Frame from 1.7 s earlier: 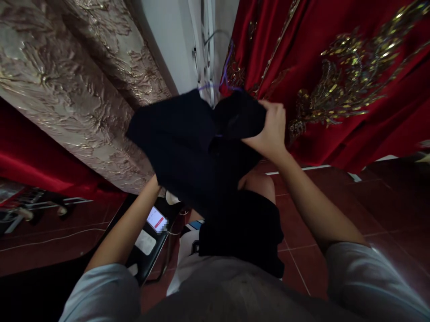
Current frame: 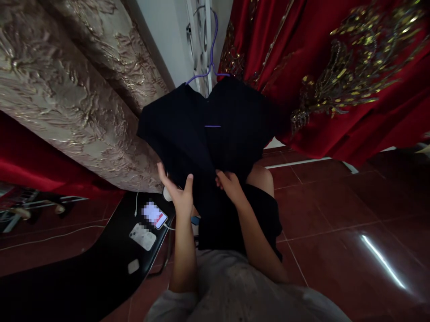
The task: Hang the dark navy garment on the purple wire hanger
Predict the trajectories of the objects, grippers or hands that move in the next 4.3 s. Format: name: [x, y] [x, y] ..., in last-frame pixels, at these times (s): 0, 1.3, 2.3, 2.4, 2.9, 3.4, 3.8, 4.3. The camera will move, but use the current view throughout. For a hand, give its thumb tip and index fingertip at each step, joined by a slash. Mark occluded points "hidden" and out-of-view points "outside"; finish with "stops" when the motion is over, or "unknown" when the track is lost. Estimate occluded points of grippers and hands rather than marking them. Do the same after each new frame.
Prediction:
dark navy garment: [205, 139] [219, 154] [229, 138] [226, 157] [214, 181] [216, 157] [218, 166] [204, 160]
purple wire hanger: [211, 73] [211, 73] [211, 73] [211, 73] [211, 73] [211, 73] [211, 73] [220, 67]
left hand: [192, 175]/[168, 164] [214, 92]/[209, 100] [179, 139]/[175, 145] [186, 147]/[182, 151] [212, 134]/[211, 137] [200, 165]/[201, 162] [187, 171]/[183, 174] [186, 107]/[183, 103]

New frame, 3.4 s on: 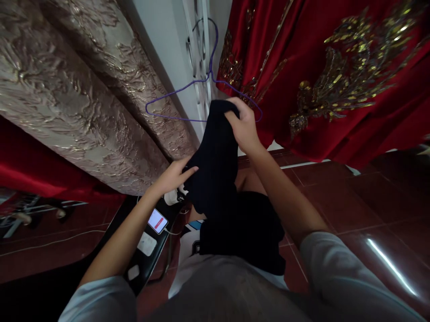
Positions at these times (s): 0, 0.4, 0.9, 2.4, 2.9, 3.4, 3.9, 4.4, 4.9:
dark navy garment: [216, 161] [218, 170] [205, 164] [222, 138] [221, 157] [194, 192] [202, 137] [216, 154] [209, 143]
purple wire hanger: [210, 79] [210, 79] [218, 75] [209, 74] [173, 95] [162, 156] [166, 48] [196, 77] [194, 81]
left hand: [201, 169]/[201, 166] [188, 176]/[183, 178] [186, 113]/[183, 109] [173, 114]/[168, 110] [171, 97]/[179, 103] [168, 163]/[173, 170] [124, 133]/[114, 114] [198, 160]/[201, 149] [204, 172]/[196, 163]
right hand: [219, 110]/[216, 109] [232, 122]/[240, 132] [230, 134]/[230, 139] unknown

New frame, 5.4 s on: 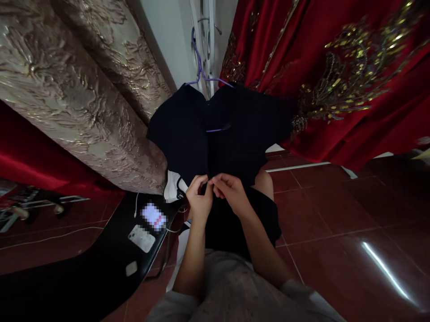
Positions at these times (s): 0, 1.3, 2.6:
dark navy garment: [212, 139] [231, 138] [215, 168]
left hand: [210, 180]/[212, 179] [183, 150]/[182, 154] unknown
right hand: [212, 176]/[212, 184] [220, 167]/[222, 174] [211, 136]/[211, 135]

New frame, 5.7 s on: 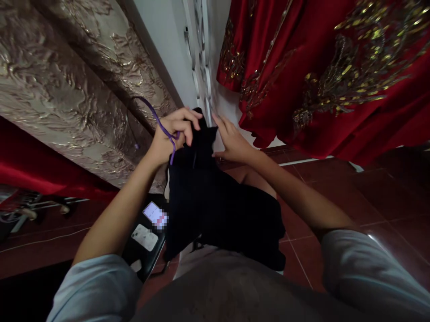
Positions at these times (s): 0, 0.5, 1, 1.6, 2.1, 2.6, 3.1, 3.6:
dark navy garment: [198, 188] [200, 141] [203, 145] [211, 139] [212, 137] [217, 147] [208, 136] [224, 173]
purple wire hanger: [173, 143] [227, 70] [209, 65] [212, 71] stops
right hand: [213, 154]/[208, 123] [245, 120]/[261, 92] [251, 122]/[251, 77] [220, 175]/[219, 191] [223, 169]/[221, 180] [215, 97]/[220, 119] [211, 139]/[216, 150] [230, 171]/[236, 166]

